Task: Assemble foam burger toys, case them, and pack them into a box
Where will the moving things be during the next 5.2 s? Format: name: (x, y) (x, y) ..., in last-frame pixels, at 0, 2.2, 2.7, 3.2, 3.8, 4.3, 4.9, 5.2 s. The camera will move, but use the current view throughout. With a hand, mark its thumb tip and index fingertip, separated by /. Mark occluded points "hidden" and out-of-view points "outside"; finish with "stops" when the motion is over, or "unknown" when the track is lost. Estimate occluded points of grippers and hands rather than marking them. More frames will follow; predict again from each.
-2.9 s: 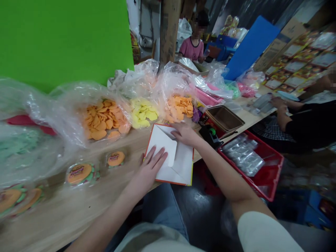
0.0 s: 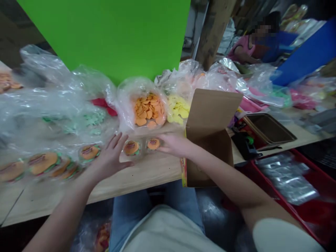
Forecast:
cardboard display box with yellow print: (208, 150) hidden (200, 145) stops
clear plastic insert tray: hidden (290, 166) (310, 184) (215, 155) (198, 150) (198, 156) (195, 156) (195, 158)
right hand: (162, 151)/(159, 141) (309, 165)/(304, 166) outside (265, 137)/(272, 121) (206, 133)/(201, 130) (199, 138)/(194, 132) (206, 143)/(201, 135) (207, 143)/(203, 141)

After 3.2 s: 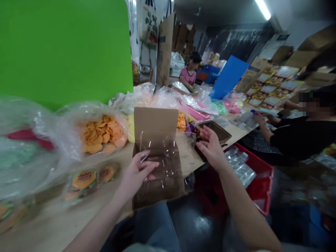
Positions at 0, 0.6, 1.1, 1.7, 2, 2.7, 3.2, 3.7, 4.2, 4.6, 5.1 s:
cardboard display box with yellow print: (156, 165) (159, 162) (160, 163) (160, 161) (160, 161) (159, 161) (161, 159) stops
clear plastic insert tray: (165, 168) (155, 166) (157, 173) (156, 173) (157, 175) (158, 176) (162, 176) (159, 179) (161, 174) stops
foam burger in clear case: (83, 179) (83, 179) (83, 179) (83, 179) (83, 179) (83, 179) (83, 179) (83, 179) (30, 170) (153, 154) (156, 154)
foam burger in clear case: (107, 174) (107, 174) (107, 174) (107, 174) (107, 174) (107, 174) (107, 174) (103, 174) (99, 174) (167, 156) (168, 155)
left hand: (156, 162)/(150, 152) (140, 181)/(133, 163) (147, 191)/(146, 178) (141, 202)/(144, 203) (143, 199)/(148, 200) (153, 203)/(152, 202) (161, 198)/(162, 169) (125, 183)/(128, 162) (38, 171)/(49, 155) (149, 162)/(155, 142) (155, 157)/(163, 147)
right hand: (197, 143)/(200, 128) (161, 147)/(158, 145) (155, 154)/(152, 149) (165, 157)/(162, 149) (167, 157)/(165, 155) (170, 185)/(169, 178) (168, 180)/(166, 162) (158, 179)/(157, 169) (104, 180)/(96, 163) (170, 160)/(167, 143) (173, 154)/(169, 147)

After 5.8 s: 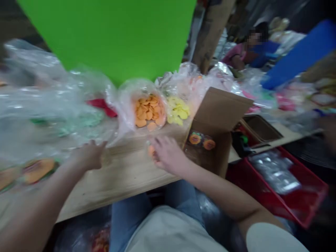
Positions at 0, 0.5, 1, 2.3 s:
foam burger in clear case: (153, 151) (209, 152) hidden (213, 158)
foam burger in clear case: (100, 155) (208, 148) (203, 149) (203, 149)
left hand: (103, 159)/(106, 142) (200, 154)/(211, 138) (188, 161)/(195, 151) unknown
right hand: (161, 155)/(153, 136) (211, 160)/(208, 141) (205, 151)/(201, 141) (212, 166)/(215, 148)

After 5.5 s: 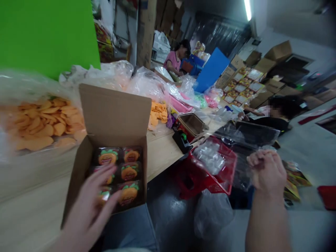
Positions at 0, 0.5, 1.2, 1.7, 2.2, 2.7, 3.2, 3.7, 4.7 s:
cardboard display box with yellow print: (111, 168) (111, 168) (111, 168) (111, 168) (111, 168) (70, 169) (73, 165) (83, 161) (83, 161)
clear plastic insert tray: (247, 150) (114, 189) (109, 174) (106, 178) (104, 182) (84, 182) (76, 182) (73, 184) (83, 178)
right hand: (263, 152)/(262, 155) (163, 149)/(164, 143) (137, 141)/(136, 136) (135, 145)/(135, 141) (123, 145)/(128, 142) (104, 144)/(108, 139) (100, 148)/(102, 147) (61, 165)/(66, 150) (115, 212)/(109, 193)

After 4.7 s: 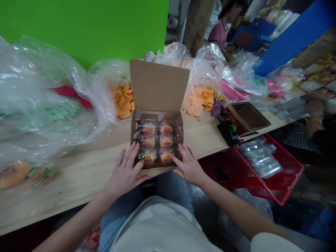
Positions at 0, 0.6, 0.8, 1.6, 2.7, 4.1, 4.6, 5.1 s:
foam burger in clear case: (16, 174) (16, 174) (16, 174) (16, 174) (60, 176) (168, 121) stops
foam burger in clear case: hidden hidden hidden outside outside (149, 121) stops
foam burger in clear case: (41, 176) (41, 176) (41, 176) (41, 176) (41, 176) (41, 176) (36, 178) (97, 190)
foam burger in clear case: hidden hidden hidden outside outside outside outside (12, 171)
left hand: (149, 179)/(143, 165) (153, 177)/(151, 158) (154, 174)/(159, 157) (150, 183)/(157, 161) outside (136, 136)/(134, 116) outside (34, 172)/(4, 161)
right hand: (175, 171)/(171, 157) (161, 149)/(164, 133) (163, 152)/(165, 137) (169, 164)/(166, 148) (54, 190)/(36, 159) (158, 161)/(159, 144) (38, 195)/(16, 181) (70, 210)/(60, 175)

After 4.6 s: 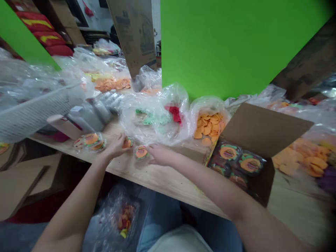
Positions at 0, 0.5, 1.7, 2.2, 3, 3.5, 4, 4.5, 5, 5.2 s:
foam burger in clear case: (141, 152) (169, 185) (256, 180) (253, 176) stops
foam burger in clear case: (127, 143) (146, 145) (225, 164) stops
foam burger in clear case: (92, 139) (92, 139) hidden (155, 174) (258, 198) (257, 200) (260, 201) (257, 201) stops
foam burger in clear case: (98, 146) (98, 146) (98, 146) (98, 146) (230, 177) (226, 179) (232, 183) (232, 183) (231, 185) (254, 173)
left hand: (130, 148)/(128, 138) (154, 151)/(147, 138) unknown
right hand: (151, 166)/(147, 152) (170, 192)/(175, 164) (216, 182)/(213, 166) (154, 169)/(159, 163) (261, 204)/(266, 186) (263, 209)/(261, 187) (266, 200)/(259, 180) (259, 195)/(256, 176) (231, 195)/(234, 180) (260, 184)/(273, 177)

